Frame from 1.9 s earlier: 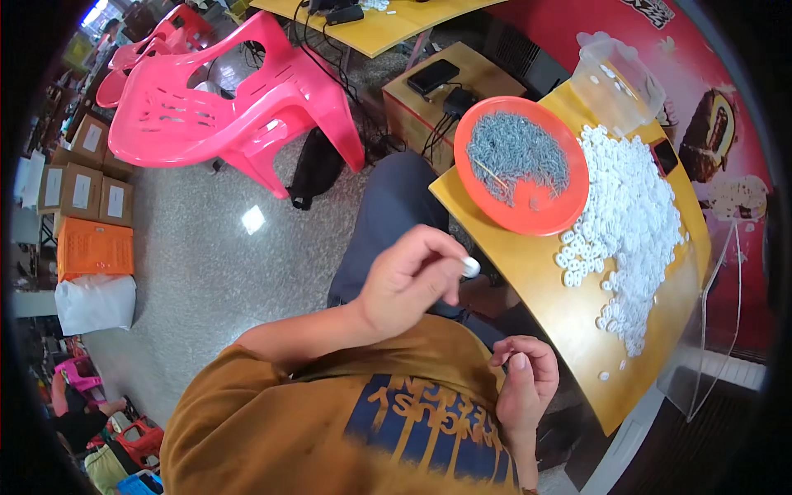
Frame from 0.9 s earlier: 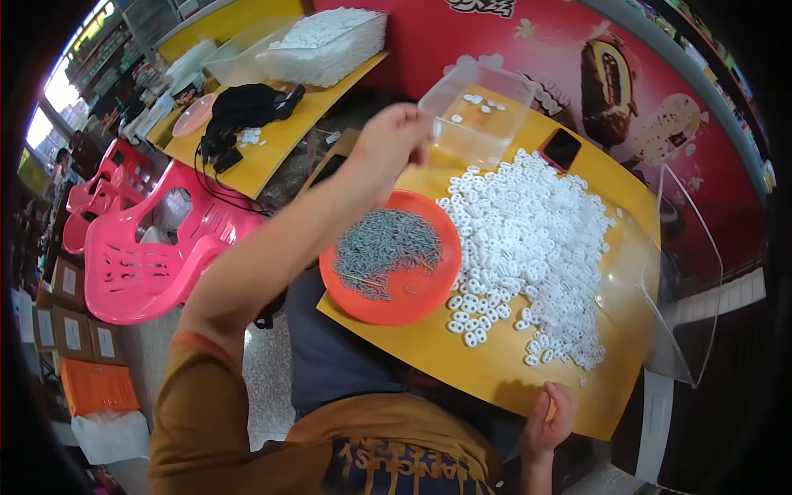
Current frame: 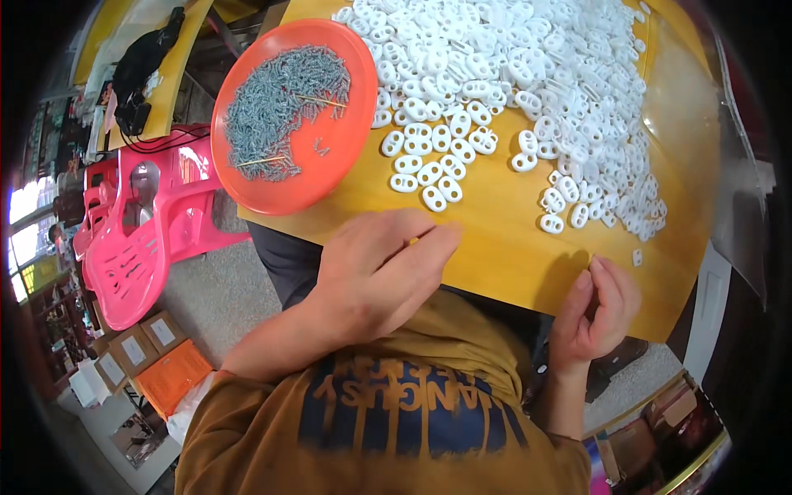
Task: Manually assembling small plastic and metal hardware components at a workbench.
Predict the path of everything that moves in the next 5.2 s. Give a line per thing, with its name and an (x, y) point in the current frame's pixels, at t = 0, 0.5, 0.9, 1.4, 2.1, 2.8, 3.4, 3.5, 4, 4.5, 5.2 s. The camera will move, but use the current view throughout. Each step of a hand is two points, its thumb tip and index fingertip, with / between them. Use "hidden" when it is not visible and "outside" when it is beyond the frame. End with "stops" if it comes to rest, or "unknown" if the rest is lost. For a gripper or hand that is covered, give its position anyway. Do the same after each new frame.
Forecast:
white plastic cord lock plunger: hidden hidden hidden hidden hidden hidden hidden (425, 305) (421, 270) hidden hidden
white oval two-hole shell: (525, 161) (530, 146) (509, 183) stops
left hand: (427, 252)/(454, 229) (504, 186)/(524, 169) (502, 180)/(522, 157) (518, 225)/(542, 213) (526, 217)/(548, 204) (525, 219)/(545, 199) (427, 301)/(433, 293) (417, 293)/(427, 285) (415, 275)/(424, 263) (420, 284)/(435, 256) (413, 288)/(427, 264)
right hand: (590, 273)/(599, 261) (588, 276)/(596, 266) (587, 273)/(595, 264) (585, 275)/(594, 264) (583, 276)/(592, 264) (586, 273)/(594, 264) (577, 267)/(587, 251) (552, 250)/(561, 231) (443, 216)/(433, 197) (336, 189)/(323, 154) (346, 190)/(337, 147)

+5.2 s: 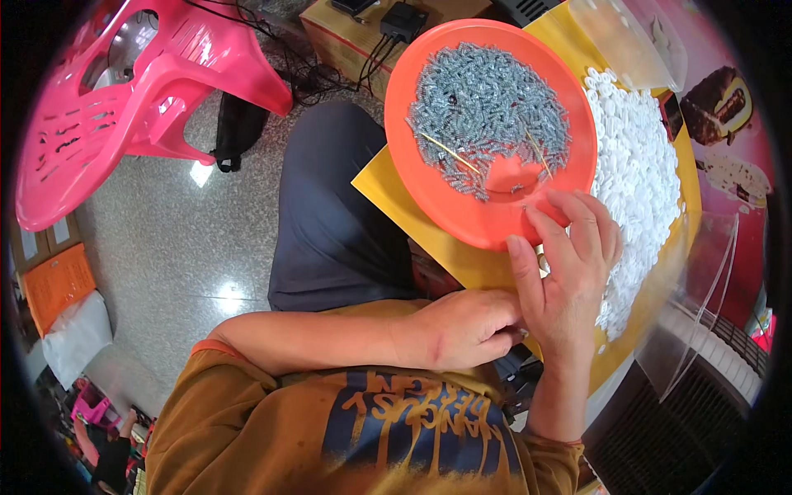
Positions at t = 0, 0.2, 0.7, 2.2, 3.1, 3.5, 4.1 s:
white plastic cord lock plunger: hidden hidden hidden hidden (497, 393) (480, 445) (479, 445)
small metal spring: hidden hidden hidden hidden (515, 398) (487, 451) (485, 450)
left hand: (509, 338)/(526, 323) (508, 338)/(526, 323) (512, 339)/(521, 328) (512, 337)/(518, 328) (488, 399)/(505, 383) (473, 446)/(488, 436) (468, 449)/(484, 440)
right hand: (517, 244)/(541, 210) (522, 239)/(547, 199) (521, 230)/(539, 192) (542, 247)/(549, 237) (515, 399)/(533, 392) (489, 451)/(499, 449) (489, 452)/(498, 447)

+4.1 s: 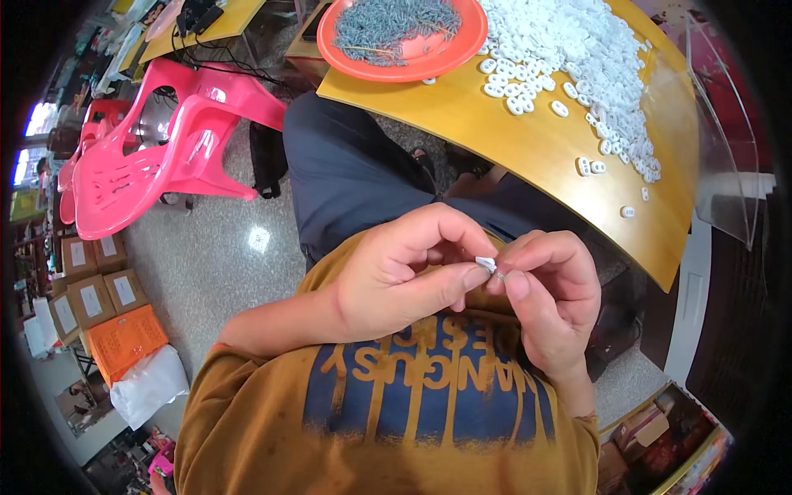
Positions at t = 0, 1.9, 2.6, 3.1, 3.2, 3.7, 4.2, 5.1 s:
right hand: (511, 282)/(515, 262) (501, 283)/(504, 258) (492, 282)/(498, 259) (496, 280)/(500, 261) (495, 280)/(499, 261) (496, 279)/(500, 263) (500, 274)/(502, 254) (504, 269)/(505, 245)

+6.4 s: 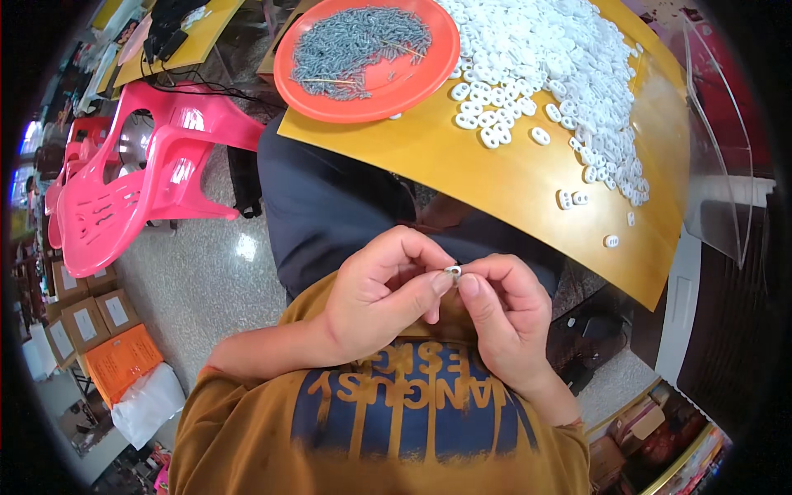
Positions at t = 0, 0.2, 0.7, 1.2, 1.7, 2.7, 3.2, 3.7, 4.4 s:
white plastic cord lock plunger: (453, 273) (458, 241) (450, 223) (457, 233) (454, 244) (433, 307) (437, 302) (437, 308) (446, 308)
small metal spring: hidden hidden (462, 224) (469, 235) (467, 246) (448, 310) (452, 305) (451, 313) (460, 313)
white oval two-hole shell: (541, 136) (541, 136) (539, 133) (533, 161) (538, 158) (480, 323) (475, 303) (478, 303) (476, 314)
left hand: (440, 281)/(444, 266) (448, 251)/(452, 239) (442, 226)/(442, 215) (448, 235)/(448, 224) (447, 246)/(447, 236) (418, 305)/(416, 289) (422, 300)/(420, 284) (425, 308)/(424, 289) (433, 305)/(434, 289)
right hand: (466, 283)/(461, 277) (470, 251)/(469, 248) (549, 144)/(553, 123) (548, 142)/(551, 139) (558, 158)/(559, 145) (491, 329)/(476, 300) (484, 320)/(478, 285) (504, 304)/(483, 285) (490, 315)/(468, 280)

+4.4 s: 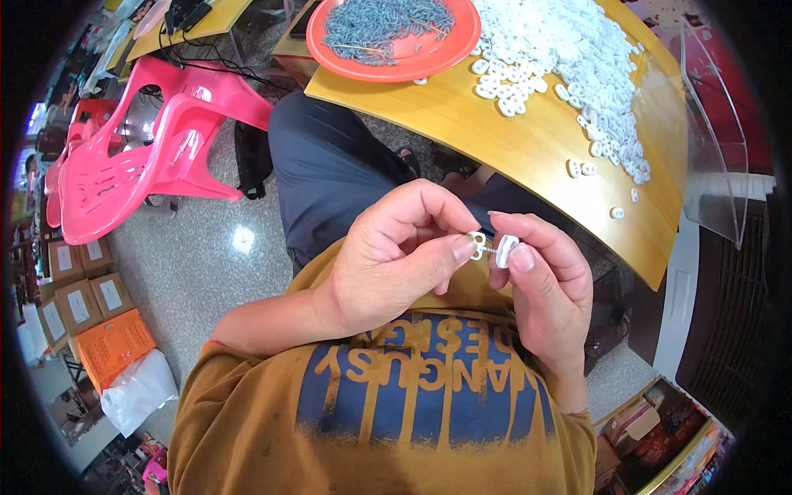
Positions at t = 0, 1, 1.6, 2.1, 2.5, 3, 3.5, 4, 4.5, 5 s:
white plastic cord lock plunger: (476, 245) (481, 249) (482, 249) (485, 247) (484, 252) (478, 256) (479, 253) (484, 252) (488, 255) (489, 257)
left hand: (463, 242)/(465, 226) (469, 256)/(473, 236) (472, 256)/(475, 236) (470, 255)/(472, 231) (467, 258)/(471, 235) (463, 258)/(464, 236) (465, 255)/(463, 235) (468, 259)/(470, 235) (475, 258)/(489, 225) (473, 263)/(495, 229)
right hand: (520, 252)/(497, 219) (498, 259)/(496, 222) (501, 258)/(503, 236) (496, 269)/(504, 226) (491, 269)/(505, 226) (489, 272)/(506, 232) (489, 271)/(507, 230) (490, 271)/(503, 230) (492, 276)/(504, 226) (492, 281)/(499, 226)

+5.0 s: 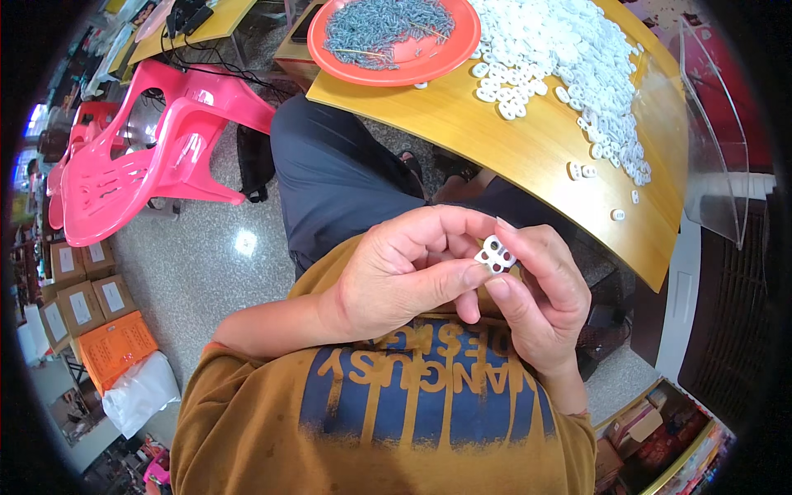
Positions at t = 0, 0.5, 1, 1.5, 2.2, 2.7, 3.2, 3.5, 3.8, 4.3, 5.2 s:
white plastic cord lock plunger: (489, 260) (488, 265) (489, 264) (495, 269) (506, 278) (518, 270) (523, 271) (499, 255) (493, 255) (483, 251) (505, 162)
white oval two-hole shell: (501, 252) (500, 258) (499, 257) (500, 260) (512, 270) (519, 267) (528, 264) (505, 248) (500, 251) (488, 245) (510, 158)
left hand: (473, 266)/(495, 232) (472, 277)/(484, 245) (476, 276)/(484, 247) (483, 279)/(487, 248) (486, 290)/(493, 259) (502, 283)/(507, 256) (444, 337)/(469, 304) outside outside (358, 465)/(380, 451) (489, 172)/(498, 139)
right hand: (492, 283)/(499, 229) (494, 287)/(495, 232) (494, 283)/(493, 235) (499, 285)/(495, 234) (513, 298)/(509, 241) (539, 290)/(528, 240) (533, 294)/(526, 243) (503, 269)/(510, 237) (495, 266)/(499, 239) (487, 263)/(497, 224) (518, 174)/(508, 142)

